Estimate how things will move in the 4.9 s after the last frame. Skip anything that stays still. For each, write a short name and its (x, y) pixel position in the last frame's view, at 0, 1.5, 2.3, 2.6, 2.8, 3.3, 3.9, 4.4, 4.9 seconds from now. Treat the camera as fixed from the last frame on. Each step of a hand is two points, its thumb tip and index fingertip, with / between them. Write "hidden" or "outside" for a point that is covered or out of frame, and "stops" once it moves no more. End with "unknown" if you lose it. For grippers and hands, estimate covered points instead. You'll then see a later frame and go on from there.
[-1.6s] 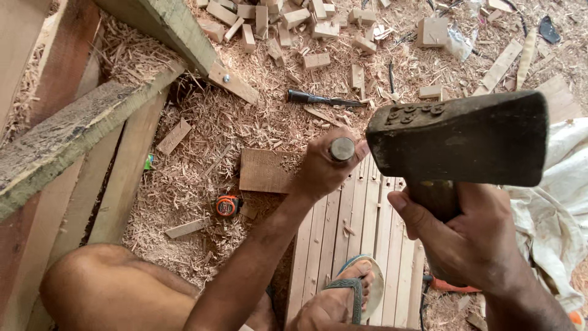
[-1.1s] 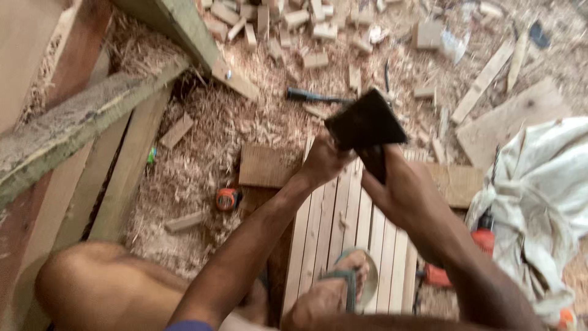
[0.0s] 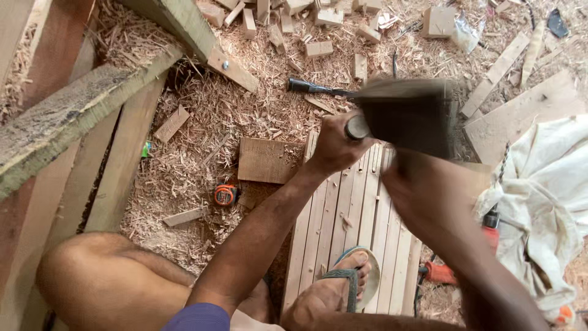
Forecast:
hatchet with dark head and wooden handle: (409, 138) (398, 156) (488, 165) (381, 142) (392, 152) (368, 143) (432, 159) (453, 168) (398, 189)
chisel with metal-capped wooden handle: (354, 131) hidden (358, 121) (347, 138) (341, 104) (343, 112) (345, 124) (355, 143) (341, 115)
left hand: (375, 134)/(372, 135) (376, 146)/(374, 136) (375, 119)/(368, 127) (363, 127)/(365, 127) (373, 95)/(365, 103) (367, 132)/(366, 131) (367, 125)/(368, 117) (375, 144)/(369, 143) (372, 108)/(364, 115)
right hand: (387, 160)/(395, 166) (379, 181)/(380, 160) (433, 178)/(446, 172) (374, 174)/(386, 165) (383, 181)/(398, 172) (364, 169)/(370, 166) (405, 183)/(410, 158) (401, 165)/(403, 191) (376, 205)/(378, 207)

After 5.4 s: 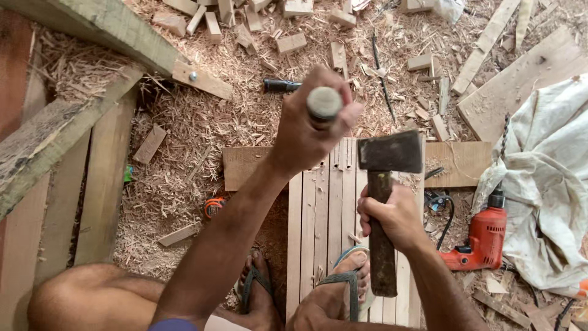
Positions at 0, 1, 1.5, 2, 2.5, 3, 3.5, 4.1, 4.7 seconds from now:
hatchet with dark head and wooden handle: (381, 188) (333, 172) (380, 179) (425, 193) (386, 176) (367, 175) (372, 182) (366, 206) (365, 205)
chisel with metal-capped wooden handle: (322, 110) hidden hidden (310, 139) (310, 125) (299, 147) (314, 100) (225, 95) (252, 88)
slim black chisel with wooden end: (287, 86) (287, 86) (287, 86) (287, 86) (287, 86) (287, 86) (287, 86) (287, 86) (306, 89)
left hand: (357, 103)/(347, 98) (336, 158)/(329, 158) (341, 144)/(339, 134) (334, 127)/(332, 127) (326, 111)/(323, 110) (329, 137)/(331, 126) (322, 81)/(324, 89) (216, 44)/(207, 54) (276, 101)/(284, 95)
right hand: (363, 203)/(365, 200) (347, 198)/(354, 191) (360, 195)/(370, 201) (379, 200)/(384, 188) (371, 204)/(380, 199) (357, 206)/(357, 180) (354, 206)/(359, 207) (356, 218)/(361, 222) (354, 218)/(358, 218)

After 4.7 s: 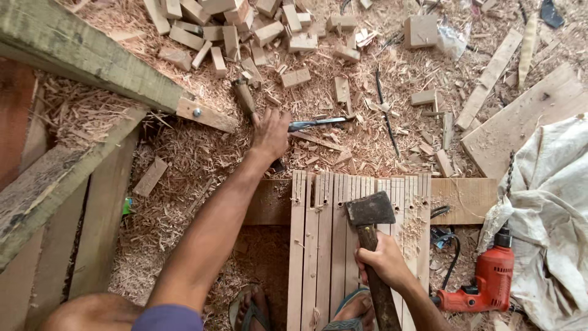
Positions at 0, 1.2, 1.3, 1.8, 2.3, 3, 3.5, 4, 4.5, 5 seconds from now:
hatchet with dark head and wooden handle: (368, 239) outside outside (340, 132) (341, 135) (340, 151) (368, 129) (361, 121) (357, 113) (352, 122)
slim black chisel with wooden end: (311, 123) (312, 161) (324, 164) (316, 153) (316, 170) (312, 168) (324, 140) (319, 133) (316, 140) (315, 138)
left hand: (280, 129)/(287, 123) (340, 137)/(336, 146) (346, 142)/(343, 151) (345, 131)/(341, 132) (345, 135)/(345, 143) (339, 107)/(342, 101) (342, 113)/(339, 130) (339, 102)/(337, 116) stops
right hand: (358, 252)/(361, 253) (507, 202)/(520, 209) (503, 184)/(520, 190) (361, 166)/(354, 143) (346, 166)/(350, 144) (346, 183)/(345, 158) (367, 157)/(369, 130) (363, 151)/(369, 127) (359, 137)/(368, 123) (353, 154)/(356, 132)

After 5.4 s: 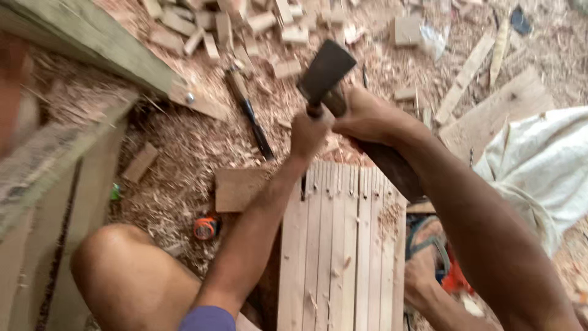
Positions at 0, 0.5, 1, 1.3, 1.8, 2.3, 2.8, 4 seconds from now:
hatchet with dark head and wooden handle: (338, 106) (328, 116) (364, 145) (348, 235) (348, 233) (398, 234) (324, 204) (377, 236)
slim black chisel with wooden end: (312, 120) (309, 129) (303, 141) (297, 136) (281, 181) (287, 174) hidden (304, 155)
left hand: (329, 115)/(327, 121) (326, 113)/(329, 117) (317, 116)/(320, 124) (313, 98)/(311, 103) (291, 161)/(293, 178) (310, 157)/(308, 174) (329, 175)/(326, 183) (319, 165)/(318, 171)
right hand: (334, 129)/(340, 112) (330, 143)/(330, 130) (344, 162)/(350, 166) (334, 233)/(337, 241) (333, 231)/(338, 238) (369, 242)/(377, 247) (321, 229)/(330, 206) (356, 246)/(360, 255)

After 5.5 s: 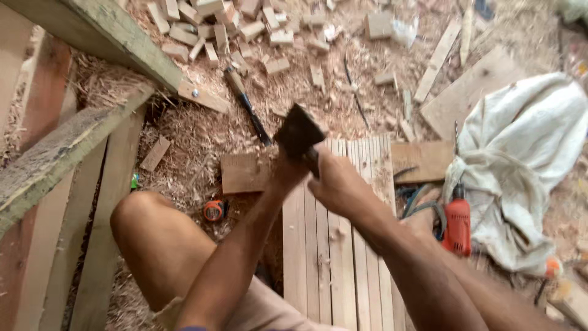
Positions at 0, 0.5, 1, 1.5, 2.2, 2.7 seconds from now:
hatchet with dark head and wooden handle: (310, 154) (303, 112) (358, 161) (320, 104) stops
slim black chisel with wooden end: hidden (298, 135) (296, 106) (298, 112) (298, 131) (297, 134)
left hand: (317, 138)/(312, 150) (316, 110)/(315, 120) (307, 89)/(309, 99) (313, 93)/(314, 103) (310, 87)/(310, 95) (306, 97)/(309, 105)
right hand: (317, 179)/(317, 167) (317, 125)/(316, 118) (340, 171)/(345, 173) (323, 118)/(325, 114) (321, 126)/(325, 116) (324, 128)/(327, 119)

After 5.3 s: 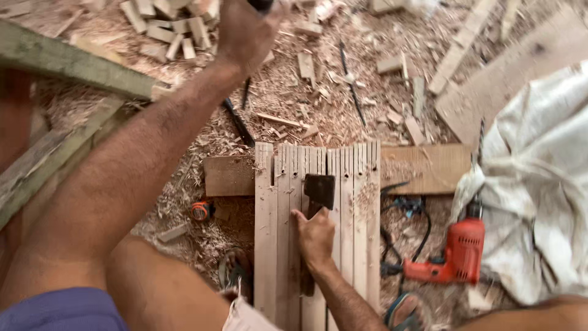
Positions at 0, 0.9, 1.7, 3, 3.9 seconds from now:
hatchet with dark head and wooden handle: (315, 213) (329, 203) (357, 107) (282, 102) (332, 104)
slim black chisel with wooden end: hidden (235, 106) (290, 128) (286, 122) (288, 128)
right hand: (296, 208)/(303, 226) (306, 204)/(320, 216) (321, 140)/(346, 125) (290, 125)/(294, 119) (311, 128)/(321, 137)

